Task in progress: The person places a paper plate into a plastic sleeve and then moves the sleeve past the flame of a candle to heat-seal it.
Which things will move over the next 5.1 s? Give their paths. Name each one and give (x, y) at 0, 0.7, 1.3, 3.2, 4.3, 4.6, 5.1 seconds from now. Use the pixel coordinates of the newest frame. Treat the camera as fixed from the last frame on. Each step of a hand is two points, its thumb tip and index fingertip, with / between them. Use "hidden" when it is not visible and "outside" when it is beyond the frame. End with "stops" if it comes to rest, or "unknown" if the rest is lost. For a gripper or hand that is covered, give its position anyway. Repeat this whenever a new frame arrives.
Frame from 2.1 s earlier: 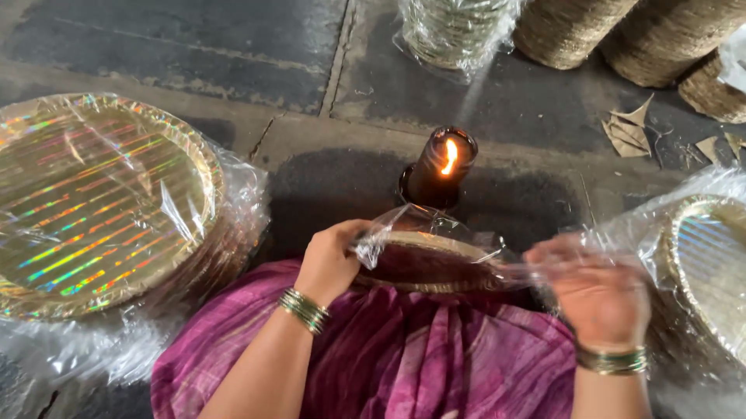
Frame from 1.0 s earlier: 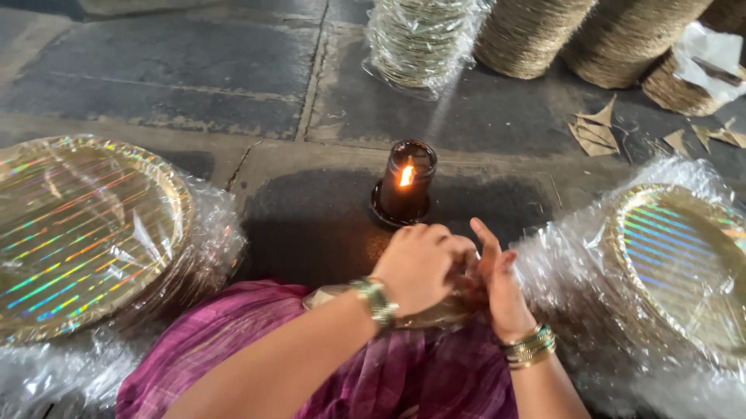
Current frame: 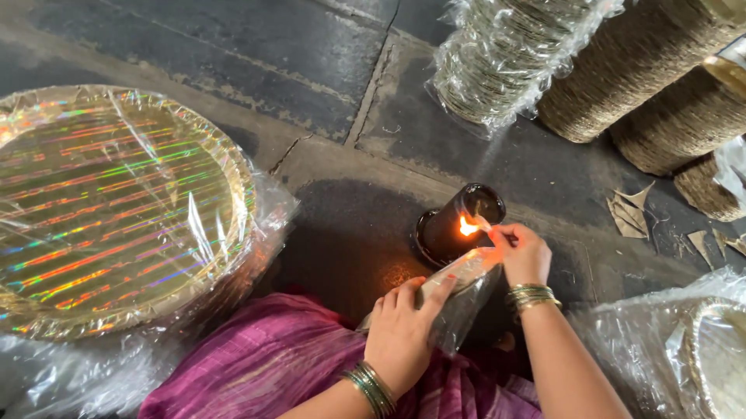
gold paper plate in plastic sleeve: (434, 297) (459, 372) (455, 291) (136, 195) stops
gold paper plate in plastic sleeve: (723, 367) (723, 367) (723, 367) hidden (448, 309) (431, 321) (467, 332)
left hand: (424, 333)/(444, 275) outside (441, 311)/(431, 282) (358, 266)/(353, 225) (407, 301)/(421, 269) (401, 302)/(417, 283) (418, 309)/(407, 315)
right hand: (495, 234)/(499, 232) outside/(548, 364) (517, 244)/(521, 243) unknown

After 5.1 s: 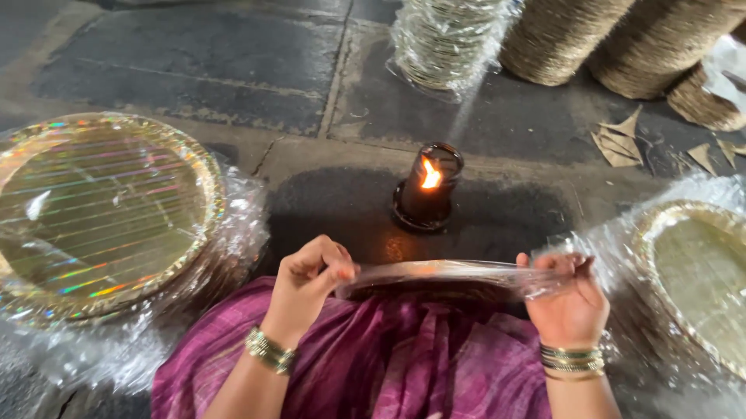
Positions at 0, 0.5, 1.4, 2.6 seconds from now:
gold paper plate in plastic sleeve: (441, 283) (450, 303) (390, 243) (399, 280)
left hand: (346, 263)/(338, 271) (509, 273)/(506, 267) (377, 282)/(375, 228) (400, 271)/(398, 262)
right hand: (591, 258)/(570, 262) (563, 259)/(514, 232) (445, 185)/(450, 182) (462, 253)/(464, 251)

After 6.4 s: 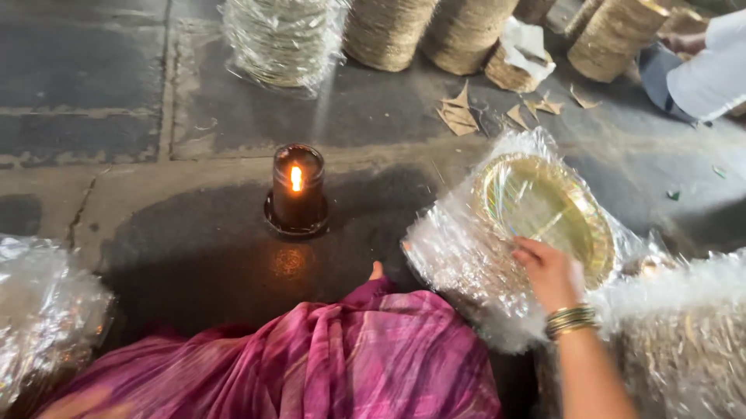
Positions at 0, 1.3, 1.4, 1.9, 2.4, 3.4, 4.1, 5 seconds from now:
gold paper plate in plastic sleeve: (545, 219) (290, 295) (287, 286) (338, 321) (327, 307) (297, 317) (246, 362) (312, 280)
left hand: (103, 399)/(103, 384) (241, 300)/(238, 275) (235, 304)/(230, 290) (302, 278)/(315, 270) (352, 237)/(341, 259) (322, 353)/(328, 336) (302, 322)/(294, 328) (281, 307)/(284, 274)
right hand: (523, 254)/(521, 240) (379, 292)/(363, 239) (397, 261)/(386, 249) (436, 214)/(384, 222) (377, 249)/(370, 243) (392, 241)/(385, 232) (349, 326)/(350, 318) (386, 216)/(391, 212)

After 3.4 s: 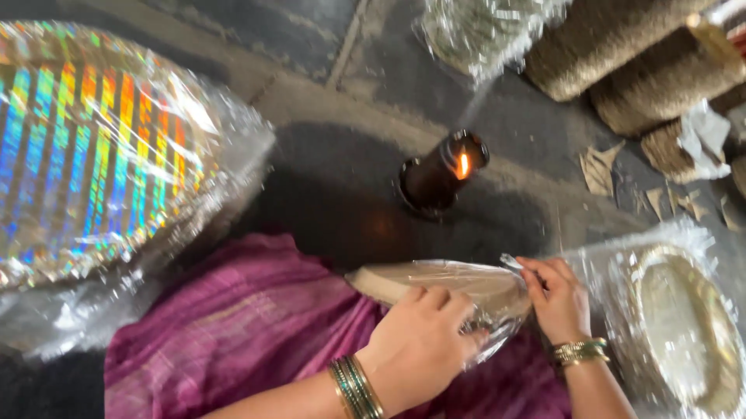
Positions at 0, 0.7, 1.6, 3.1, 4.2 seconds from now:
gold paper plate in plastic sleeve: (443, 297) (447, 320) (469, 272) (83, 155) (93, 160)
gold paper plate in plastic sleeve: (684, 332) (684, 332) (684, 332) (684, 332) (467, 351)
left hand: (474, 346)/(479, 333) (483, 311)/(467, 311) (422, 279)/(440, 252) (205, 255)/(209, 224) (434, 285)/(438, 272)
right hand: (527, 272)/(522, 259) (500, 335)/(511, 330) (537, 247)/(541, 245) (615, 338)/(620, 323) (538, 380)/(549, 347)

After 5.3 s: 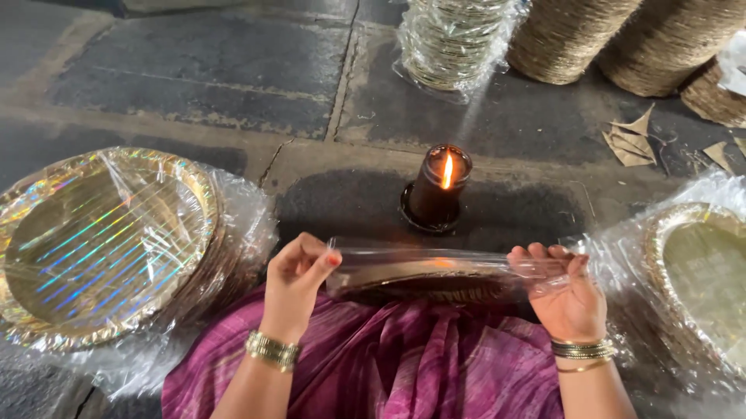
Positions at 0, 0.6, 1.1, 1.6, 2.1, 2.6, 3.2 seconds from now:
gold paper plate in plastic sleeve: (434, 283) (442, 305) (431, 264) (401, 236) (415, 306) (384, 298) (421, 238)
left hand: (338, 259)/(331, 262) (503, 276)/(504, 263) (422, 293)/(405, 254) (382, 264)/(382, 220) (418, 381)/(418, 383) (417, 289)/(415, 291) (384, 250)/(385, 229)
right hand: (582, 256)/(557, 254) (536, 264)/(506, 235) (486, 215)/(490, 211) (453, 179)/(457, 177) (529, 330)/(499, 297) (460, 309)/(464, 295) (465, 177)/(470, 177)

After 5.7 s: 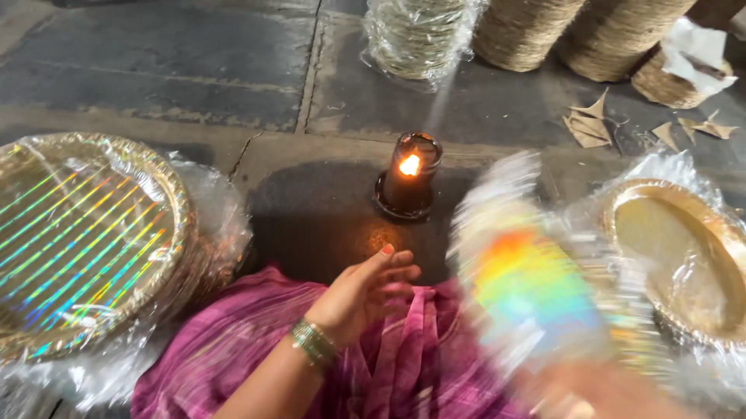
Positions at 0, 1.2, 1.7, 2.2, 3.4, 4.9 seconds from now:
gold paper plate in plastic sleeve: (539, 303) (408, 256) (446, 278) (437, 267) (429, 291) (437, 243)
left hand: (384, 255)/(405, 261) (334, 235)/(330, 234) (467, 241)/(471, 225) (464, 222)/(448, 241) (423, 357)/(439, 345) (376, 260)/(389, 228)
right hand: outside/(622, 390) (533, 246)/(505, 234) (571, 219)/(509, 206) (491, 241)/(489, 232) (523, 287)/(504, 273) (483, 199)/(485, 194)

